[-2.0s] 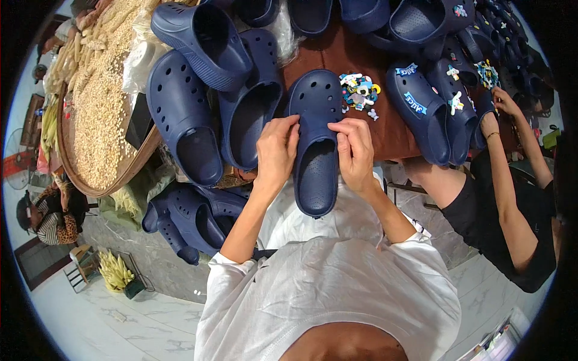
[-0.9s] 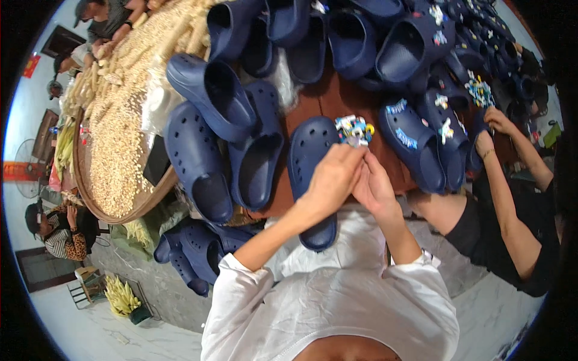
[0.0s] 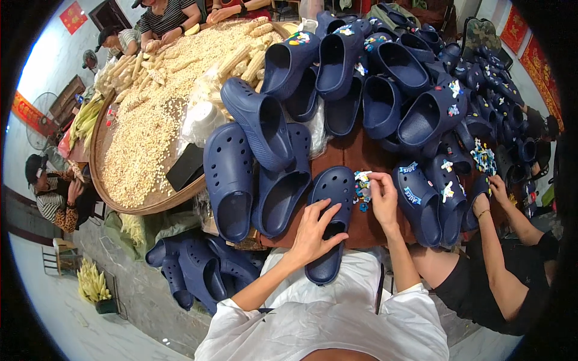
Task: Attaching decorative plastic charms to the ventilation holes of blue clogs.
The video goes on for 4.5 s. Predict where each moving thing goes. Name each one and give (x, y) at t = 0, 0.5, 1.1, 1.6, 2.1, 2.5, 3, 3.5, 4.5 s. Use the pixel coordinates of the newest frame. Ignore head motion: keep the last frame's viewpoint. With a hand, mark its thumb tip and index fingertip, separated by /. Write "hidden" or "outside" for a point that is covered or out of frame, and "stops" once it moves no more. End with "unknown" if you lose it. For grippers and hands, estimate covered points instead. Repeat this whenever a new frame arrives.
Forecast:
plain navy clog: (330, 221) (329, 222) (331, 224) (301, 219) (226, 136) (225, 140) (223, 144) stops
navy clog with charms: (340, 61) (338, 61) (344, 75) (389, 147) (341, 198) (342, 208) (332, 224) (335, 220) (336, 218)
blue Alice banner charm: hidden hidden (355, 27) (402, 88) (343, 141) (340, 158) (325, 182) (332, 182) (339, 184)
white rabbit charm: (345, 31) (345, 31) (366, 39) (418, 114) (360, 165) (356, 180) (342, 199) (346, 197) hidden
round yellow charm: hidden hidden (332, 45) (379, 114) (323, 173) (319, 187) (308, 207) (314, 206) (323, 205)
small red charm: hidden hidden hidden (382, 128) (327, 187) (324, 196) (315, 214) (326, 209) (326, 209)
small grey charm: hidden hidden (336, 52) (390, 136) (333, 193) (324, 203) (315, 221) hidden hidden
left hand: (345, 237)/(340, 205) (316, 235)/(317, 205) (311, 243)/(307, 217) (271, 258)/(265, 228) (212, 156)/(192, 140) (211, 163)/(182, 152) (310, 229)/(304, 210) (319, 216)/(308, 196) (330, 209)/(320, 197)
right hand: (372, 181)/(369, 177) (333, 88)/(339, 95) (358, 119)/(352, 113) (396, 213)/(396, 188) (357, 254)/(354, 228) (346, 264)/(350, 241) (341, 267)/(341, 253) (337, 203)/(357, 199) (339, 193)/(345, 180)

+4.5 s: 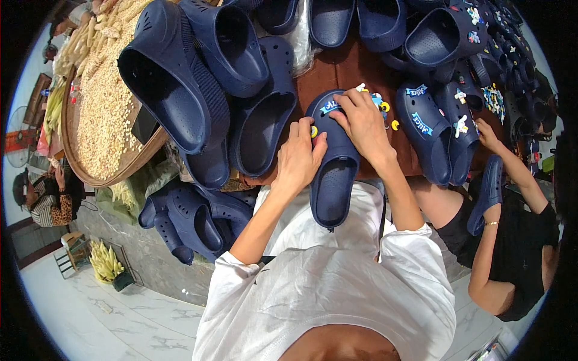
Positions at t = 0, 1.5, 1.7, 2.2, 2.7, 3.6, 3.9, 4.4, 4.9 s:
round yellow charm: (313, 132) hidden hidden (307, 132) (370, 115) hidden hidden hidden hidden
left hand: (322, 136)/(310, 122) (316, 125)/(304, 122) (313, 126)/(306, 122) (307, 130)/(308, 122) (310, 126)/(307, 119) (318, 145)/(312, 145) (317, 144)/(313, 144) (317, 146)/(312, 148) (325, 176)/(304, 140)
right hand: (332, 116)/(339, 100) (329, 154)/(337, 148) (329, 152)/(337, 148) (333, 150)/(339, 137) (367, 121)/(372, 109) (357, 138)/(351, 136) (356, 137)/(350, 135) (356, 135)/(351, 133) (317, 154)/(326, 135)

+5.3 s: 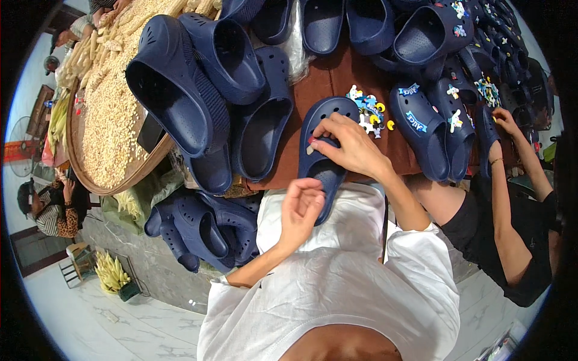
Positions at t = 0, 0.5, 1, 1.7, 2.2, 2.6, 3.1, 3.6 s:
navy clog with charms: (325, 158) (322, 159) (303, 166) (301, 167) (306, 164) stops
small red charm: (312, 141) (312, 148) (318, 156) (322, 158) (325, 152) (330, 151) hidden hidden
small grey charm: (310, 150) (311, 157) (321, 165) (339, 147) (350, 135) hidden hidden hidden
left hand: (323, 200)/(317, 182) (297, 168)/(316, 162) (302, 180)/(320, 165) (308, 181)/(321, 169) (307, 177)/(323, 168) (311, 176)/(324, 164) (310, 173)/(317, 158) (310, 170)/(321, 156)
right hand: (316, 147)/(321, 136) (311, 165)/(324, 148) (309, 175)/(330, 160) (328, 160)/(330, 160) (354, 126)/(351, 135) (367, 107)/(375, 105) (333, 146)/(342, 148) (339, 141)/(342, 146)

